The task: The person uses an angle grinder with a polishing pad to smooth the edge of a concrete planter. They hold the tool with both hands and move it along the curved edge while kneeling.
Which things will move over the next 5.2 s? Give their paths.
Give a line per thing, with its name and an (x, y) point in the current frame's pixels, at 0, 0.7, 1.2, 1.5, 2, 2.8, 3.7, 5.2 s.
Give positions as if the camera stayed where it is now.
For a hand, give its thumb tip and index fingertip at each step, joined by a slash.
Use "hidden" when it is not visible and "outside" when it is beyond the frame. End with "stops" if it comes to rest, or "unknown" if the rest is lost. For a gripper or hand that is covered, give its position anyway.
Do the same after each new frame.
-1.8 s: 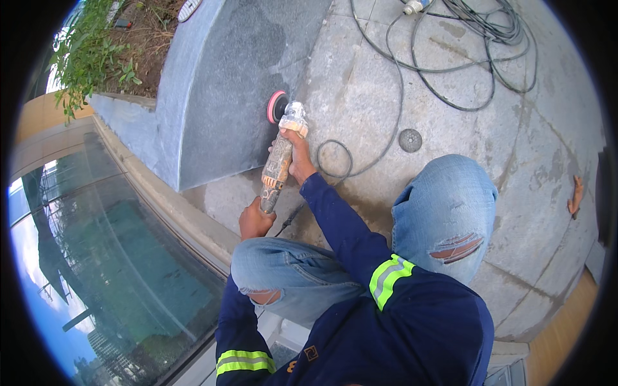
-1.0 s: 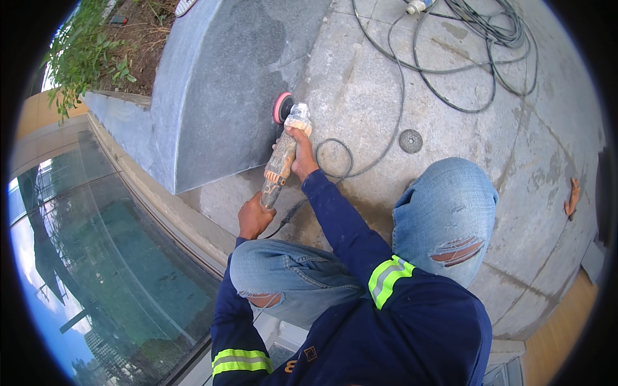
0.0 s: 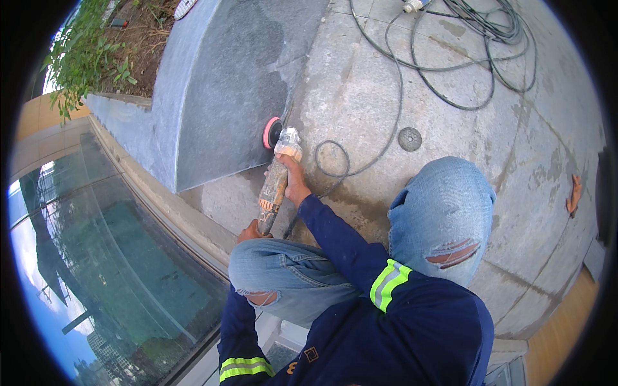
angle grinder with pink polishing pad: (276, 176) (277, 181) (280, 174) (277, 179) (275, 180) (278, 177) (270, 195) (269, 166)
left hand: (269, 237)/(260, 225) (271, 241)/(261, 228) (271, 237)/(262, 224) (271, 240)/(261, 228) (266, 240)/(256, 228) (268, 237)/(259, 225) (268, 253)/(261, 242) (261, 227)/(254, 215)
right hand: (278, 155)/(276, 155) (279, 161)/(276, 161) (282, 155)/(278, 154) (278, 161)/(274, 161) (277, 162)/(273, 162) (280, 157)/(276, 158) (271, 176)/(269, 174) (271, 148)/(270, 147)

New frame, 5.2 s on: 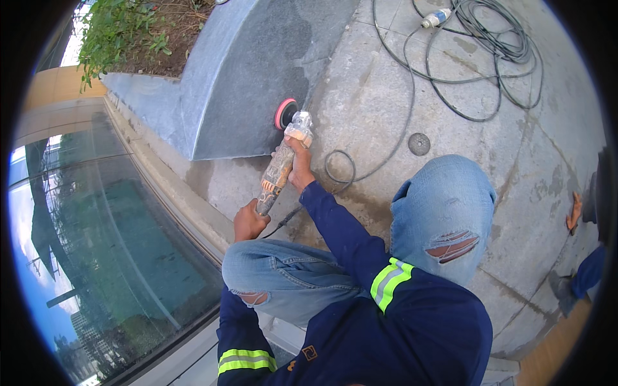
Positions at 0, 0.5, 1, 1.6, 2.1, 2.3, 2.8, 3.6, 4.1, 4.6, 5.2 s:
angle grinder with pink polishing pad: (282, 158) (278, 166) (279, 181) (281, 181) (271, 190) (279, 175) (276, 192) (281, 181) stops
left hand: (266, 218)/(260, 206) (266, 227)/(259, 215) (264, 237)/(257, 225) (263, 237)/(257, 226) (252, 243)/(248, 235) (265, 233)/(258, 222) (263, 246)/(255, 234) (267, 240)/(258, 229) (268, 240)/(258, 229) (258, 238)/(254, 227) (265, 239)/(257, 226)
right hand: (287, 139)/(285, 139) (284, 147)/(282, 147) (283, 161)/(281, 160) (286, 163)/(283, 162) (278, 170)/(275, 169) (286, 156)/(283, 155) (282, 172)/(279, 171) (285, 164)/(282, 163) stops

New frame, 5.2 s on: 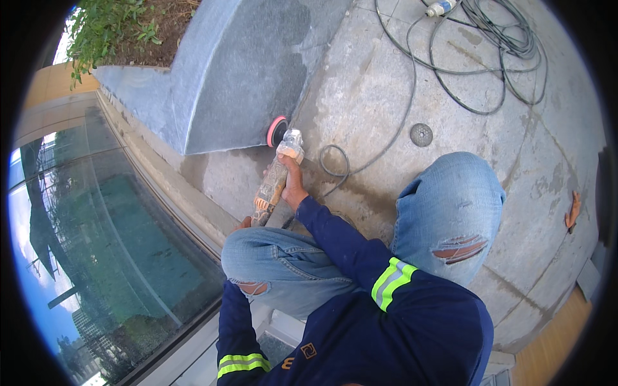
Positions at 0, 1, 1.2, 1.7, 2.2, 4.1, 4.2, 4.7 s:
angle grinder with pink polishing pad: (276, 177) (280, 164) (274, 178) (280, 161) (279, 148) (276, 159) (285, 149) (283, 155)
left hand: (262, 232)/(254, 219) (263, 224)/(256, 211) (260, 235)/(253, 223) (263, 221)/(256, 209) (264, 210)/(255, 197) (266, 216)/(257, 208) (272, 203)/(263, 194) (273, 209)/(264, 200)
right hand: (282, 156)/(278, 155) (286, 144)/(282, 145) (278, 156)/(275, 155) (286, 140)/(282, 141) (286, 126)/(282, 127) (279, 140)/(279, 138) (288, 128)/(288, 127) (287, 134)/(286, 133)

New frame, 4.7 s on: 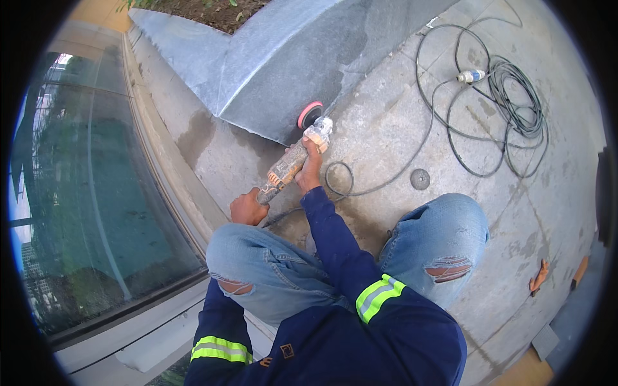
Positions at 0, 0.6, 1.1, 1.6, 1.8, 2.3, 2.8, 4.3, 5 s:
angle grinder with pink polishing pad: (293, 158) (291, 162) (292, 155) (288, 154) (299, 141) (291, 141) (289, 151) (296, 143) (308, 133)
left hand: (265, 206)/(258, 195) (264, 211)/(257, 199) (264, 206)/(257, 194) (258, 206)/(251, 193) (265, 192)/(258, 179) (255, 194)/(247, 183) (252, 202)/(243, 191) (225, 115)/(210, 105) (252, 27)/(233, 20)
right hand: (305, 139)/(303, 139) (303, 144)/(301, 142) (308, 136)/(304, 136) (302, 134)/(300, 133) (314, 123)/(310, 122) (308, 123)/(303, 123) (304, 130)/(298, 131) (311, 123)/(306, 123) (323, 112)/(318, 112)

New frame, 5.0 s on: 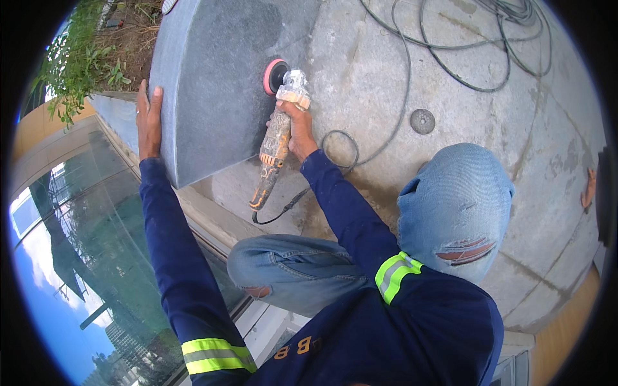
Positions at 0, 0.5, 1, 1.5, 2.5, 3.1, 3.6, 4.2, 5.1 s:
angle grinder with pink polishing pad: (278, 132) (271, 151) (279, 150) (288, 132) (280, 100) (270, 120) (268, 113) (273, 114) (291, 80)
right hand: (280, 105)/(278, 105) (270, 123)/(270, 121) (277, 123)/(277, 120) (288, 104)/(285, 104) (281, 73)/(280, 73) (268, 93)/(269, 90) (264, 83)/(265, 79) (272, 87)/(273, 83) (287, 53)/(289, 50)

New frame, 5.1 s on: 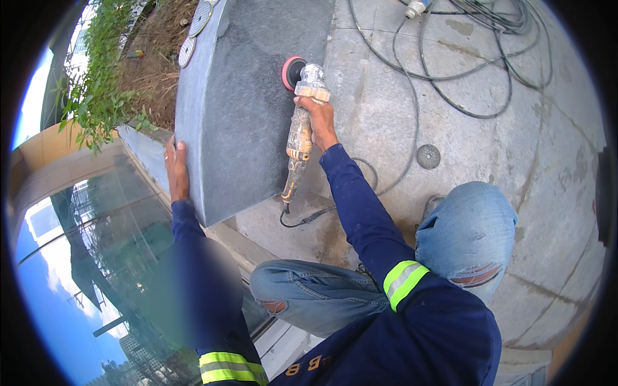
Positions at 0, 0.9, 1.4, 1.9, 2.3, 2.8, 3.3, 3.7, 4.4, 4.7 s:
angle grinder with pink polishing pad: (301, 126) (282, 135) (281, 149) (294, 154) (307, 153) (298, 163) (294, 169) (296, 173) (288, 180) (301, 182)
right hand: (296, 101)/(298, 97) (274, 106)/(276, 99) (272, 123)/(275, 113) (287, 128)/(289, 121) (300, 128)/(302, 123) (292, 139)/(294, 132) (289, 144)/(291, 136) (290, 150)/(292, 142) (281, 159)/(282, 152) (296, 159)/(294, 156)

